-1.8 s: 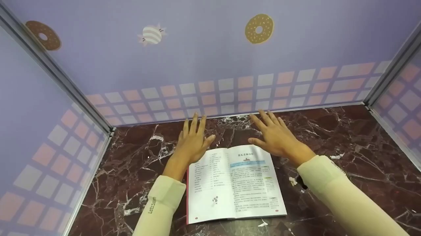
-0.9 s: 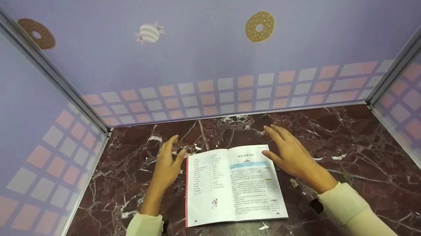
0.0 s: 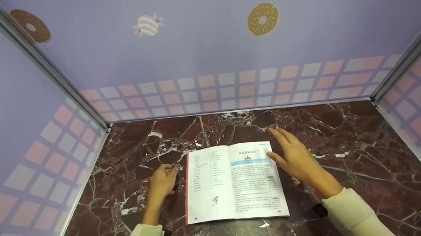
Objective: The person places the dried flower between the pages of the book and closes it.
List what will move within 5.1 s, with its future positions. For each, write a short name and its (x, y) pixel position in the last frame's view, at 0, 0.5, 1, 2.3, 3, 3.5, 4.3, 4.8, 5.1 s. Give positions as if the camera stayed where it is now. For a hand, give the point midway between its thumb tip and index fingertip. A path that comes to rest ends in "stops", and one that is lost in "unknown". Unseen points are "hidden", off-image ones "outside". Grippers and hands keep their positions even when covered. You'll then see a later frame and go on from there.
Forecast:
left hand: (172, 164) (178, 174) (183, 176) (190, 170) stops
right hand: (266, 138) (267, 140) (269, 143) (290, 157) (321, 169) (343, 167) (349, 170) (348, 174) (348, 174)

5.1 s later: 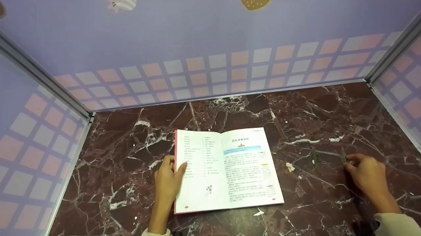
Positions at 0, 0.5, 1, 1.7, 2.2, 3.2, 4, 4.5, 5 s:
dried green flower sprig: (343, 156) (345, 155) (344, 156) (347, 154) (345, 153) (336, 154) (327, 153) (321, 153) (316, 153)
right hand: (342, 159) (343, 157) (342, 152) (349, 152) (346, 152) (337, 152) (329, 150) (324, 150) (319, 150)

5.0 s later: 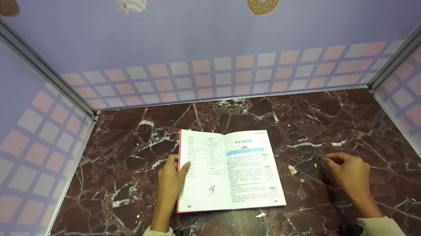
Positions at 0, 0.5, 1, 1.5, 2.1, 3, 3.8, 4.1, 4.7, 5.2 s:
dried green flower sprig: (318, 156) (312, 156) (307, 156) (302, 157) (297, 157) (288, 157) (280, 158) (277, 158) (272, 158) (267, 158)
right hand: (322, 154) (315, 154) (309, 155) (305, 156) (299, 156) (290, 158) (283, 160) (279, 160) (274, 160) (270, 161)

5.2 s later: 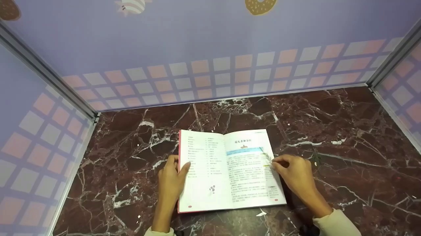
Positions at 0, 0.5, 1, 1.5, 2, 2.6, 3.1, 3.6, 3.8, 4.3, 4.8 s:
dried green flower sprig: (267, 157) (262, 156) (258, 157) (256, 157) (253, 158) (252, 159) (251, 160) (250, 161) stops
right hand: (270, 160) (266, 160) (262, 160) (260, 162) (257, 162) (256, 162) (254, 163) (253, 165) stops

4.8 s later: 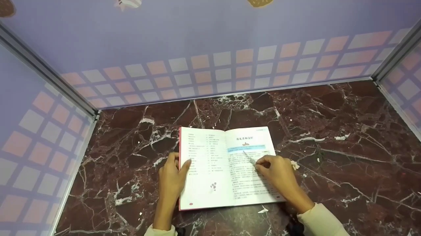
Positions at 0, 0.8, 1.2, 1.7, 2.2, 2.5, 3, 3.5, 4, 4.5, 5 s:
right hand: (254, 163) (253, 163) (253, 164) (253, 164) (253, 161) (254, 161) (254, 160) (258, 157) (268, 152) stops

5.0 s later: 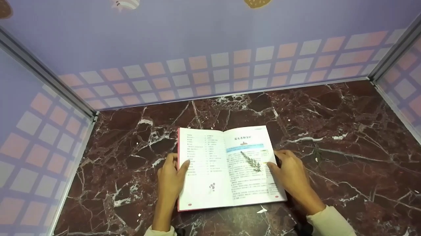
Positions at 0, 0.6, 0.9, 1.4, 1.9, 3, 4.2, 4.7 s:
right hand: (268, 154) (266, 155) (268, 156) (269, 159) (270, 162) (270, 161) (267, 155) (269, 143)

